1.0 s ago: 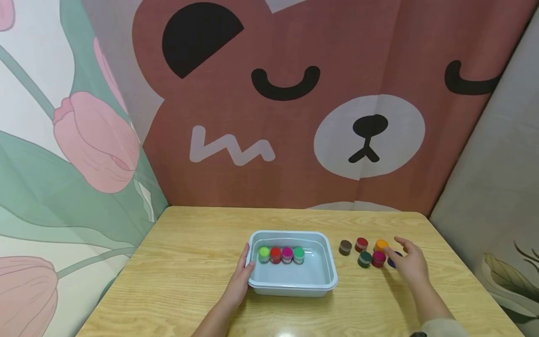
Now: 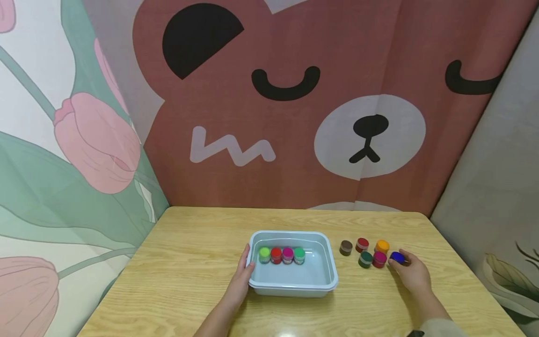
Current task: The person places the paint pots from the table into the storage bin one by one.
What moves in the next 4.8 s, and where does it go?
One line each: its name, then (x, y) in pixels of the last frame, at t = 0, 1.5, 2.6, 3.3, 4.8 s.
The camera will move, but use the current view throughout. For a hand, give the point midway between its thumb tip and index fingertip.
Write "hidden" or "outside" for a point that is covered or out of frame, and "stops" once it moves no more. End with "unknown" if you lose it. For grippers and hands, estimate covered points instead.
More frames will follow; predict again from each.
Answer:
blue paint pot: (397, 259) (344, 232) (281, 248) (266, 257) (264, 264)
right hand: (399, 253) (344, 229) (279, 249) (262, 259) (261, 263)

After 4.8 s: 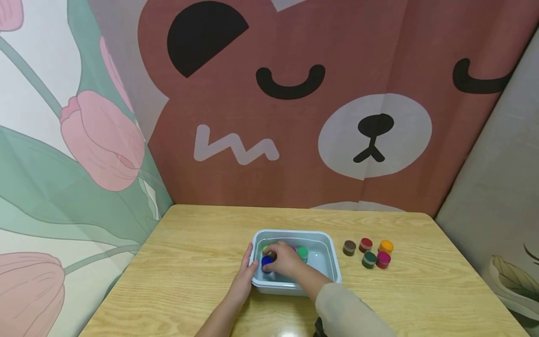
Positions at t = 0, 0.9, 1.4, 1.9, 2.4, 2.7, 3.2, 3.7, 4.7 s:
magenta paint pot: (383, 259) (383, 259) (383, 259) (383, 259) (383, 259) (383, 259) (383, 258) (387, 259) (356, 241)
right hand: (264, 262) (297, 242) (334, 234) (371, 243) (385, 252) (387, 254) (384, 255) (389, 254) (356, 237)

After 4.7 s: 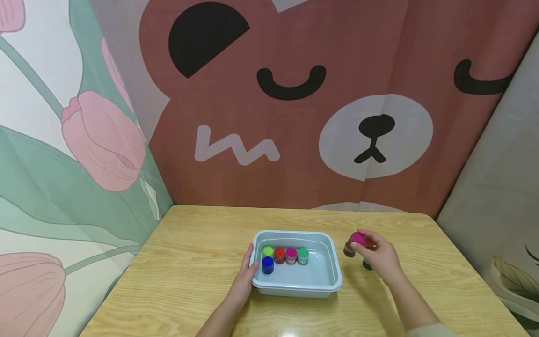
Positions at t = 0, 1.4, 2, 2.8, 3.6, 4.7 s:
magenta paint pot: (357, 242) (285, 255) (281, 262) stops
right hand: (357, 237) (282, 255) (276, 263) (277, 267) (289, 251) (346, 242)

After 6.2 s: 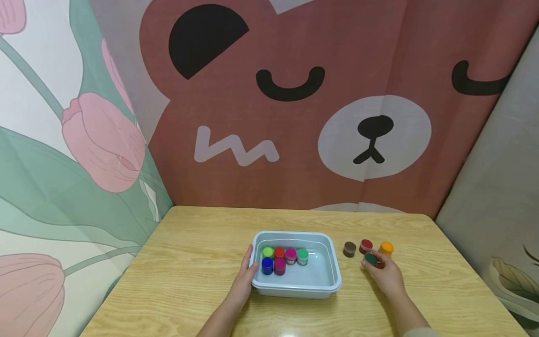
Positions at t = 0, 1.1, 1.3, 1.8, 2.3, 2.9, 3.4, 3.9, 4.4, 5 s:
dark green paint pot: (370, 260) (355, 244) (348, 241) (324, 238) (303, 246) (294, 255) (292, 261) (291, 264) stops
right hand: (371, 257) (354, 240) (347, 236) (322, 235) (301, 245) (291, 256) (289, 262) (288, 267) (289, 262) (297, 250)

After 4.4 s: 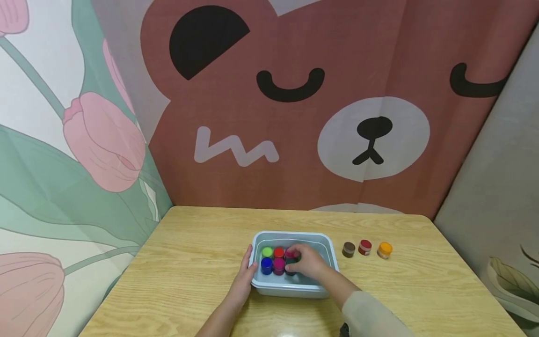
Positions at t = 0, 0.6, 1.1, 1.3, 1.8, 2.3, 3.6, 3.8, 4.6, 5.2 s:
orange paint pot: (384, 250) (384, 250) (384, 250) (384, 250) (384, 250) (384, 250) (385, 249) (385, 247) (374, 237) (348, 234)
right hand: (288, 262) (297, 250) (323, 236) (335, 236) (363, 235) (383, 240) (387, 244) (387, 243) (374, 232) (346, 230)

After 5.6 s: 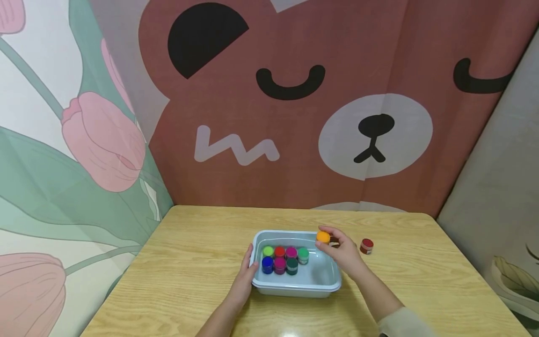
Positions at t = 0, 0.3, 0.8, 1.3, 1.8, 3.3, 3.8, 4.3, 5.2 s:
orange paint pot: (323, 240) (309, 246) (302, 256) (302, 257) (304, 258) (305, 266) stops
right hand: (320, 235) (306, 244) (299, 256) (299, 259) (301, 259) (301, 257) (315, 244) (346, 235) (369, 240)

